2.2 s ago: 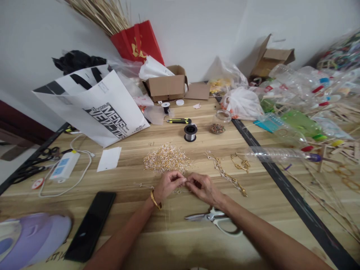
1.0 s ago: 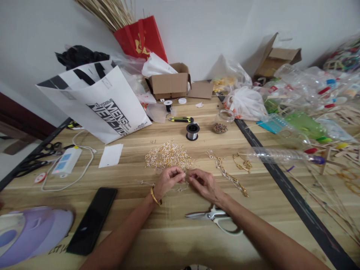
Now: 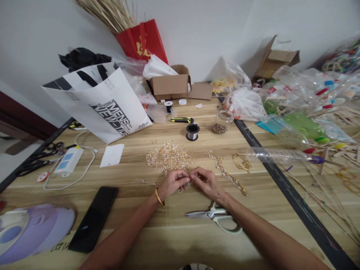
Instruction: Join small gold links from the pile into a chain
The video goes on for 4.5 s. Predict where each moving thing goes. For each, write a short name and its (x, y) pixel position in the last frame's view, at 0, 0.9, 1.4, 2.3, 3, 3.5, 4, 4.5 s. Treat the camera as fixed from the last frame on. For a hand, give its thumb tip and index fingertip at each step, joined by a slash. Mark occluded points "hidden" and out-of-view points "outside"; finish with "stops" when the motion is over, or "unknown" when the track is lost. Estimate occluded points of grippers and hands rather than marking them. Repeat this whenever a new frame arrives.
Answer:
left hand: (193, 180)/(190, 182) (192, 188)/(190, 184) (190, 184)/(190, 186) (188, 179)/(187, 181) (188, 176)/(187, 179) (192, 182)/(190, 184) (191, 180)/(189, 183) (187, 176)/(186, 179)

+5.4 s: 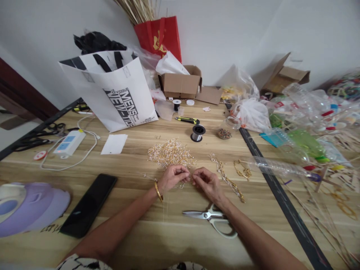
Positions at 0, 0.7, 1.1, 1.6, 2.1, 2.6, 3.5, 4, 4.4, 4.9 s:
left hand: (192, 175)/(189, 176) (189, 179)/(190, 182) (191, 182)/(189, 182) (191, 180)/(189, 181) (192, 179)/(189, 178) (192, 175)/(187, 176) (192, 176)/(188, 178) (193, 175)/(188, 177) (192, 176)/(189, 177) (193, 179)/(190, 176)

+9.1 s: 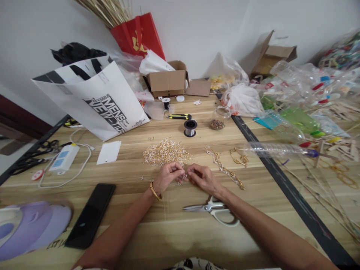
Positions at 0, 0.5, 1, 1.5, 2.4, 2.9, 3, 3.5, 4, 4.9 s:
right hand: (188, 173)/(189, 177) (188, 176)/(185, 177) (188, 174)/(186, 177) (188, 176)/(185, 176) (186, 177)/(186, 180) (186, 177)/(187, 181) (186, 177)/(187, 181) (187, 174)/(189, 178) (187, 173)/(189, 177) (189, 170)/(188, 170)

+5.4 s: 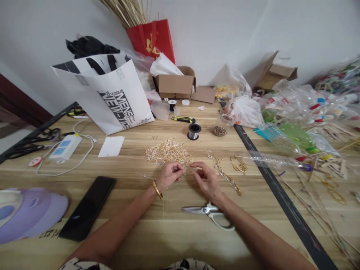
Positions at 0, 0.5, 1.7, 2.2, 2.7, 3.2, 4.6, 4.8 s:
thin gold link chain: (183, 179) (183, 181) (185, 181) (172, 182) (173, 183) (182, 179) (179, 178) (178, 178)
white-handled scissors: (209, 211) (209, 211) (209, 211) (199, 211) (196, 211) stops
left hand: (188, 172)/(184, 174) (188, 175)/(186, 177) (189, 176)/(187, 178) (181, 173)/(178, 175) (185, 172)/(181, 174) (188, 169)/(184, 173) (184, 165)/(182, 168) (183, 164)/(181, 167)
right hand: (193, 172)/(191, 167) (188, 176)/(187, 177) (188, 173)/(188, 174) (180, 169)/(180, 170) (184, 169)/(183, 170) (186, 171)/(186, 171) (186, 173)/(186, 176) (186, 173)/(187, 177)

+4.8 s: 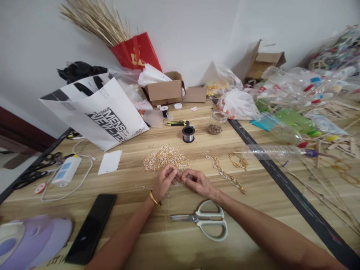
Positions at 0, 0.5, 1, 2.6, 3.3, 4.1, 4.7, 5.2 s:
thin gold link chain: (175, 186) (174, 186) (175, 187) (171, 190) (168, 192) (165, 187) (170, 186) (172, 193)
left hand: (178, 170)/(177, 174) (178, 170)/(176, 171) (185, 180)/(182, 183) unknown
right hand: (182, 180)/(184, 183) (183, 177)/(184, 181) (183, 176)/(185, 179) (187, 174)/(188, 177) (187, 172)/(189, 175) (185, 179)/(186, 182) (182, 188)/(182, 190) (182, 190)/(181, 193)

